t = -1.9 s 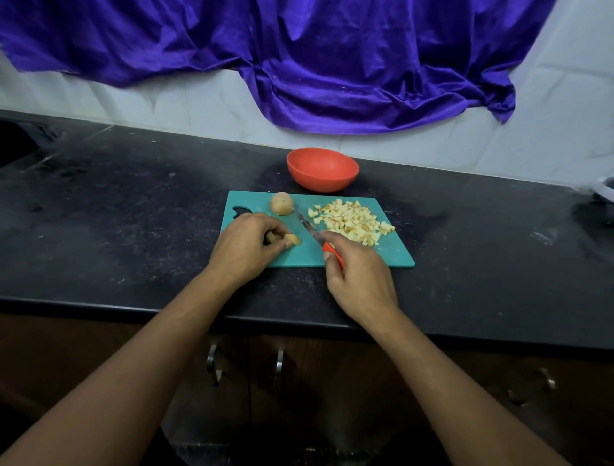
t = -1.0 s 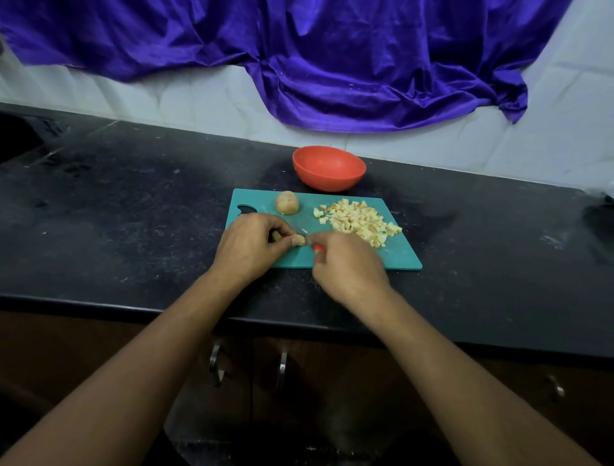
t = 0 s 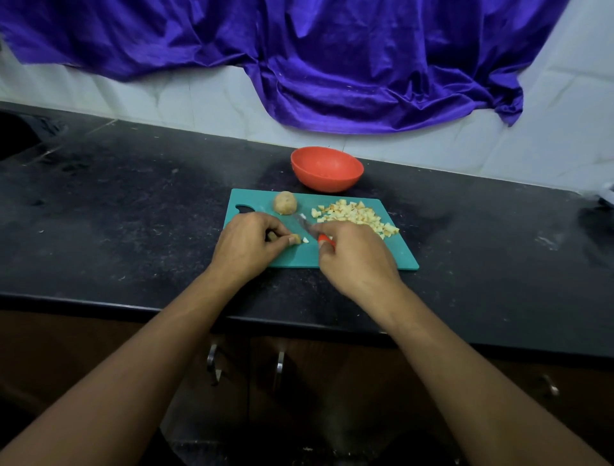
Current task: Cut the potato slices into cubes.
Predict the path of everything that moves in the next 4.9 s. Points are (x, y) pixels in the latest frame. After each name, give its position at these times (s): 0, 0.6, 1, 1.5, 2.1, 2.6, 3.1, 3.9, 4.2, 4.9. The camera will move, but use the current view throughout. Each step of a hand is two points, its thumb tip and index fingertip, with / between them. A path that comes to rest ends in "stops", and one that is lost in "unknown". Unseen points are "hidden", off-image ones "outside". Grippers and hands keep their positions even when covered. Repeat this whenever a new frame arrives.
orange-handled knife: (318, 234) (310, 232) (296, 238) (321, 245) (338, 239) (332, 240) (329, 243) (292, 235) (303, 248) (296, 246)
potato slice: hidden hidden hidden hidden hidden (277, 243) (288, 242) stops
left hand: (298, 237)/(289, 241) (292, 236)/(288, 240) (288, 235)/(286, 239) (284, 225)/(285, 227) (262, 234)/(273, 225) (289, 246)/(285, 232) (291, 243)/(288, 236) (288, 242)/(286, 239) (288, 243)/(287, 238) (281, 242)/(285, 237)
right hand: (322, 236)/(312, 217) (316, 237)/(304, 220) (301, 253)/(294, 226) (330, 249)/(322, 230) (343, 246)/(336, 225) (339, 250)/(332, 226) (336, 252)/(329, 227) (302, 255)/(296, 221) (315, 262)/(306, 235) (305, 265)/(298, 234)

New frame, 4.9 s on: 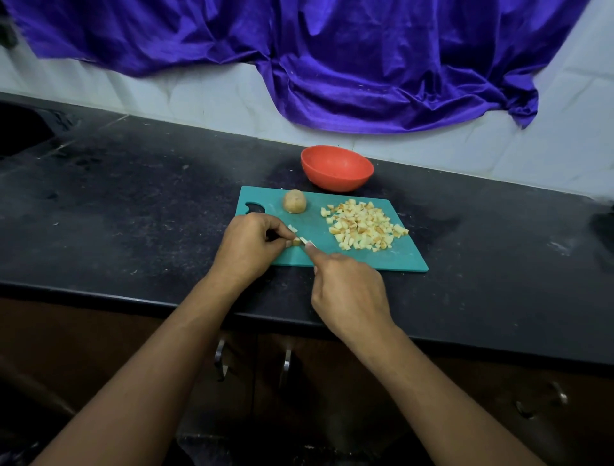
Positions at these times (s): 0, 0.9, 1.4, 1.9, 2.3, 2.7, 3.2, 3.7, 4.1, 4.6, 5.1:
orange-handled knife: (306, 245) (309, 253) (339, 236) (339, 238) (338, 238) (325, 242) (317, 240) (318, 242) (321, 238) (315, 241) (319, 237)
left hand: (290, 240)/(295, 235) (291, 244)/(289, 235) (302, 254)/(305, 234) (317, 244)/(313, 241) (316, 237)/(303, 232) (305, 245)/(306, 229) (303, 245)/(302, 230) (310, 247)/(304, 233) (309, 244)/(302, 233) (308, 241)/(307, 232) (306, 240)/(304, 233)
right hand: (315, 264)/(308, 232) (318, 261)/(306, 236) (342, 243)/(341, 221) (343, 244)/(342, 221) (343, 245)/(341, 222) (333, 253)/(326, 229) (326, 248)/(318, 227) (326, 251)/(319, 226) (328, 250)/(322, 223) (324, 251)/(317, 227) (327, 242)/(318, 223)

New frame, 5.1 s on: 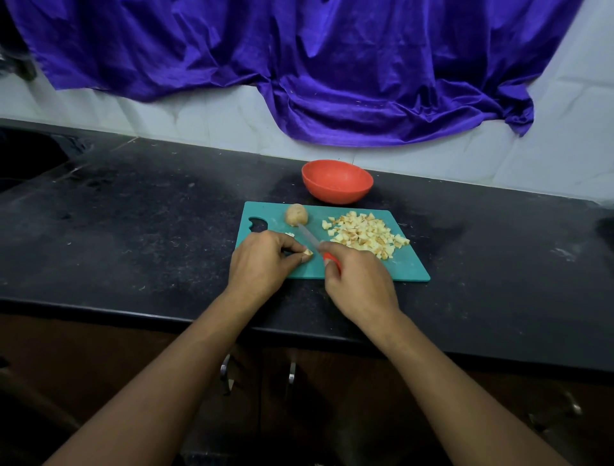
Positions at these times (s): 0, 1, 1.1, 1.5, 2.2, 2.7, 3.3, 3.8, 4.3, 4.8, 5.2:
orange-handled knife: (320, 250) (316, 259) (318, 255) (312, 255) (308, 255) (307, 257) (327, 252) (325, 253) (339, 253) (316, 264) (320, 263)
left hand: (308, 252)/(305, 246) (305, 252)/(302, 250) (304, 252)/(301, 250) (303, 253)/(300, 252) (302, 253)/(300, 253) (301, 253)/(300, 255) (323, 250)/(315, 245) (320, 250)/(314, 247) (303, 250)/(304, 238) (280, 232)/(289, 224) (279, 233)/(289, 225)
right hand: (327, 255)/(319, 236) (325, 264)/(314, 244) (324, 263)/(314, 239) (317, 259)/(309, 235) (312, 259)/(305, 235) (317, 269)/(307, 242) (335, 260)/(328, 236) (333, 261)/(325, 237) (346, 257)/(340, 240) (329, 274)/(318, 251) (328, 269)/(317, 250)

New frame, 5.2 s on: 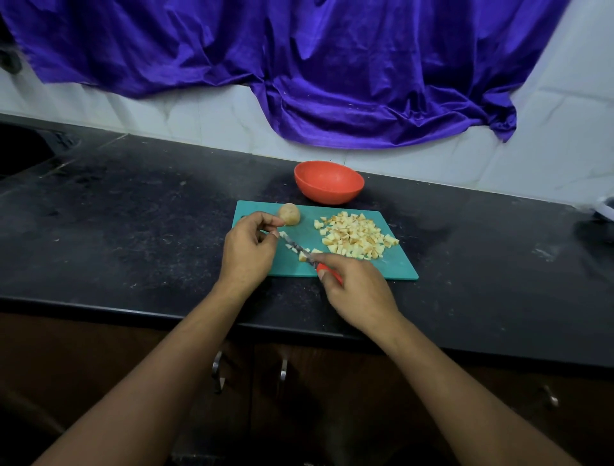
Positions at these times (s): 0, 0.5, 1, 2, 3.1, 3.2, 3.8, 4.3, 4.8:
orange-handled knife: (312, 261) (311, 254) (342, 239) (329, 253) (328, 229) (317, 240) (331, 240) stops
small round potato: (289, 214) (289, 214) (289, 214) (268, 209) (274, 220) (274, 220) (278, 226) (286, 245) (295, 246)
left hand: (272, 231)/(282, 224) (273, 229)/(281, 222) (283, 236)/(289, 232) (278, 209)/(269, 196) (283, 221)/(272, 205) (284, 222)/(273, 206) (290, 230)/(279, 212) (295, 257)/(292, 229) (304, 252)/(292, 226)
right hand: (320, 267)/(310, 249) (332, 266)/(316, 244) (350, 248)/(342, 226) (338, 261)/(331, 246) (339, 236)/(330, 221) (331, 246)/(321, 230) (343, 247)/(334, 230) stops

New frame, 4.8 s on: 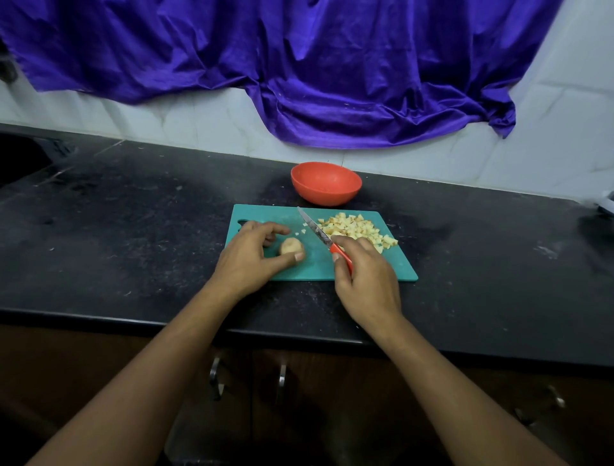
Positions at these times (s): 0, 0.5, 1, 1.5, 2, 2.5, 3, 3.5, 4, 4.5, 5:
orange-handled knife: (328, 241) (322, 244) (319, 240) (314, 245) (312, 257) (311, 269) (314, 246) (304, 242) (309, 254) (313, 266) (309, 249)
left hand: (300, 255)/(289, 229) (297, 254)/(290, 235) (291, 252)/(288, 230) (296, 256)/(286, 235) (291, 257)/(287, 239) (293, 257)/(285, 238) (292, 255)/(283, 238) (294, 256)/(283, 243) stops
right hand: (337, 254)/(334, 233) (328, 255)/(321, 233) (325, 242)/(336, 268) (318, 245)/(328, 264) (291, 253)/(304, 252) (315, 277)/(321, 290) (316, 246)/(325, 271) (306, 246)/(319, 258) (294, 260)/(300, 262) (314, 273)/(320, 288) (313, 255)/(323, 272)

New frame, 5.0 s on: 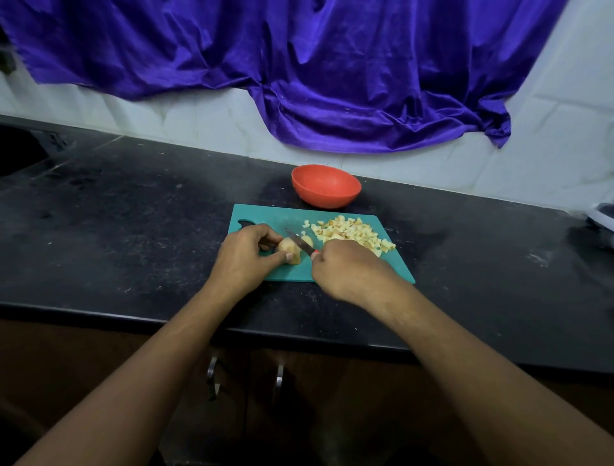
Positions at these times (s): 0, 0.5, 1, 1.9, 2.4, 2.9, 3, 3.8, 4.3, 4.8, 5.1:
orange-handled knife: (310, 250) (291, 235) (296, 240) (305, 248) (303, 249) (309, 250) (310, 250) (319, 251) (302, 250) (300, 260) (299, 266)
right hand: (314, 256)/(324, 273) (298, 256)/(304, 258) (300, 270)/(303, 268) (308, 258)/(318, 271) (303, 261)/(312, 271) (298, 269)/(297, 262) (300, 270)/(301, 266) (319, 255)/(326, 280) (305, 268)/(312, 273) (295, 266)/(297, 263) (303, 283)/(307, 281)

